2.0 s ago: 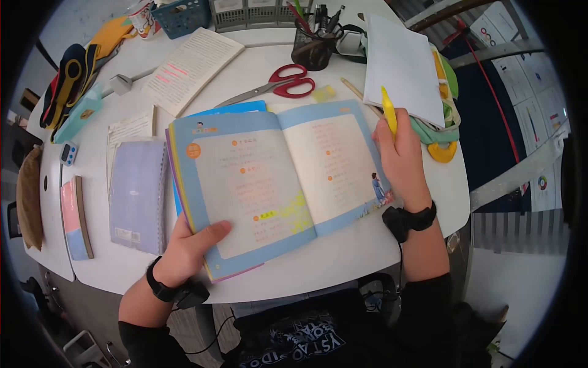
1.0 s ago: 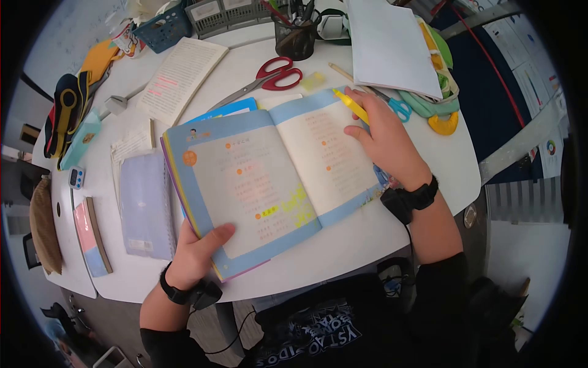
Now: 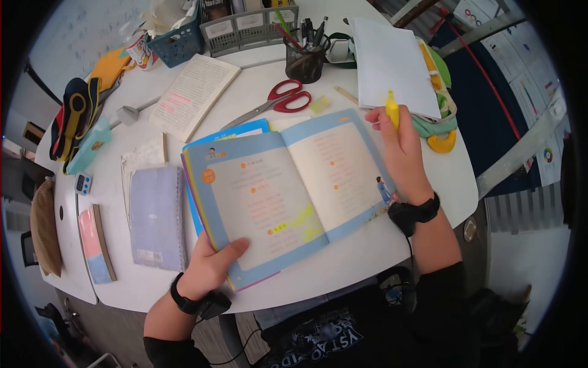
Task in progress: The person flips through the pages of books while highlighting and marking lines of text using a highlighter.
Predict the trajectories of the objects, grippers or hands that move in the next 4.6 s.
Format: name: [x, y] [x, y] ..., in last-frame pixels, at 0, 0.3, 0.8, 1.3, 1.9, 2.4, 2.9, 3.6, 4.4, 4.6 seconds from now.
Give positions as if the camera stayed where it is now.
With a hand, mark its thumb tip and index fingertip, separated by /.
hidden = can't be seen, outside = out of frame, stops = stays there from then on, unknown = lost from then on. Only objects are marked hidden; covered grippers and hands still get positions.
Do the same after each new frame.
yellow highlighter: [392, 110] [360, 123] [357, 139] [361, 136] [368, 135] stops
right hand: [377, 121]/[378, 111] [364, 131]/[359, 122] [358, 144]/[355, 131] [360, 143]/[359, 124] [360, 138]/[357, 129] [360, 135]/[358, 130] [364, 133]/[364, 131] [366, 129]/[363, 131] [368, 128]/[371, 137] [366, 128]/[369, 138]

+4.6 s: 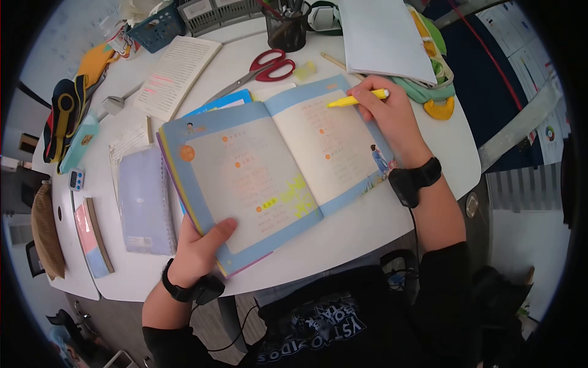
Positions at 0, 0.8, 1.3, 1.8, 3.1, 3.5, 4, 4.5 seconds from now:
yellow highlighter: [359, 98] [357, 97] [359, 91] [348, 107] [356, 103] [349, 105] [352, 106] [362, 94]
right hand: [353, 90]/[357, 101] [356, 88]/[351, 97] [357, 93]/[352, 86] [345, 99]/[349, 109] [360, 82]/[354, 101] [353, 86]/[348, 104] [356, 83]/[353, 103] [363, 80]/[361, 86]

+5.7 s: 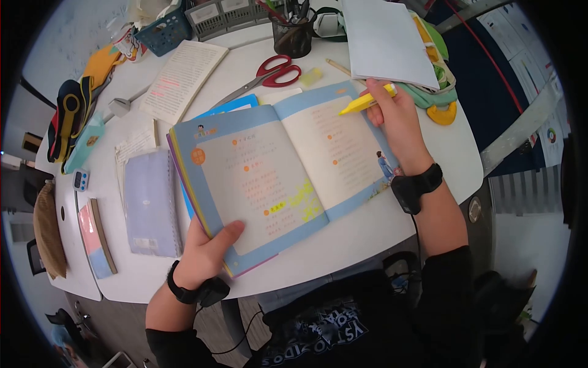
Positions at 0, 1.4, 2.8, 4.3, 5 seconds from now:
yellow highlighter: [368, 100] [360, 107] [373, 104] [368, 103] [386, 76]
right hand: [371, 81]/[364, 95] [359, 90]/[356, 105] [371, 83]/[371, 94] [365, 88]/[360, 95] [378, 79]/[378, 59]

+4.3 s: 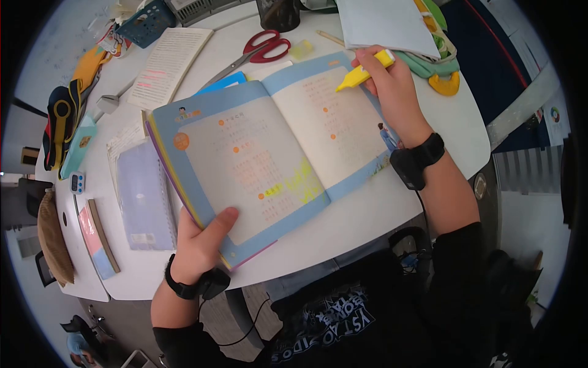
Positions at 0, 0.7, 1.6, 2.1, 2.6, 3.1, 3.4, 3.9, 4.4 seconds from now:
yellow highlighter: [365, 71] [382, 41] [375, 76] [370, 74] [369, 77] [337, 133] [340, 114] [384, 53] [372, 72]
right hand: [359, 55]/[355, 63] [374, 45]/[371, 24] [351, 67]/[347, 73] [347, 69]/[344, 80] [344, 74]/[343, 84] [323, 144]/[302, 128] [323, 120]/[319, 109] [372, 48]/[365, 43] [353, 67]/[356, 64]

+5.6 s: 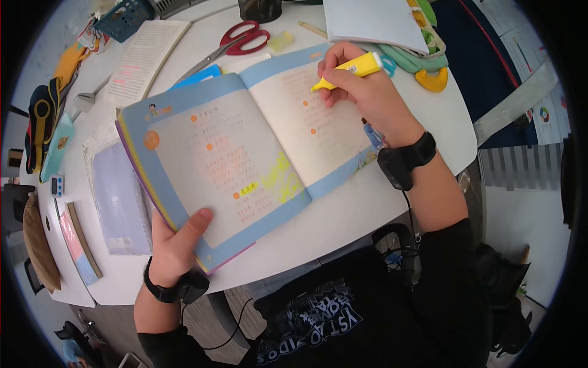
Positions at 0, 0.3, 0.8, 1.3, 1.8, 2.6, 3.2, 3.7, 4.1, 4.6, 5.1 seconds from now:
yellow highlighter: [349, 71] [350, 73] [351, 74] [350, 73] [345, 81] [344, 83] [345, 83] [345, 82] [354, 72] [347, 80] [339, 87]
right hand: [327, 68]/[331, 71] [316, 73]/[329, 76] [313, 73]/[324, 74] [321, 79]/[335, 72] [310, 81]/[329, 81] [311, 82]/[328, 85] [311, 81]/[329, 84] [312, 80]/[329, 83] [323, 65]/[338, 71] [314, 76]/[330, 80] [310, 89]/[327, 86]

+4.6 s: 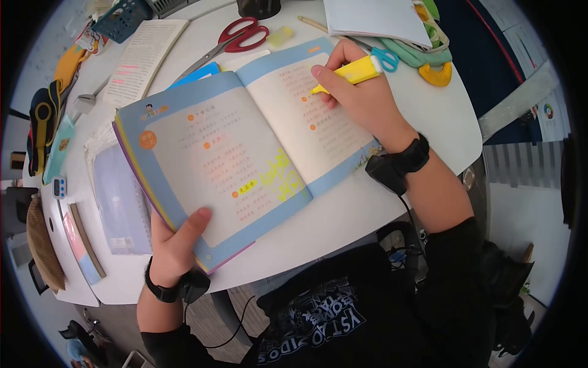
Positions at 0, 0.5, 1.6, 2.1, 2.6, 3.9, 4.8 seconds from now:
open textbook with blue-bordered pages: [270, 137] [270, 138] [269, 137] [270, 138] [269, 138] [266, 136] [257, 138]
yellow highlighter: [348, 75] [340, 82] [343, 80] [349, 75] [355, 57] [358, 50] [372, 86]
left hand: [203, 213]/[201, 181] [204, 212]/[202, 179] [204, 212]/[200, 182] [204, 212]/[202, 182] [205, 213]/[201, 180] [201, 209]/[198, 179] [189, 204]/[185, 176]
right hand: [314, 72]/[330, 75] [310, 84]/[328, 82] [311, 82]/[327, 81] [320, 75]/[335, 73] [330, 53]/[339, 46] [349, 62]/[331, 47] [359, 94]/[349, 80]

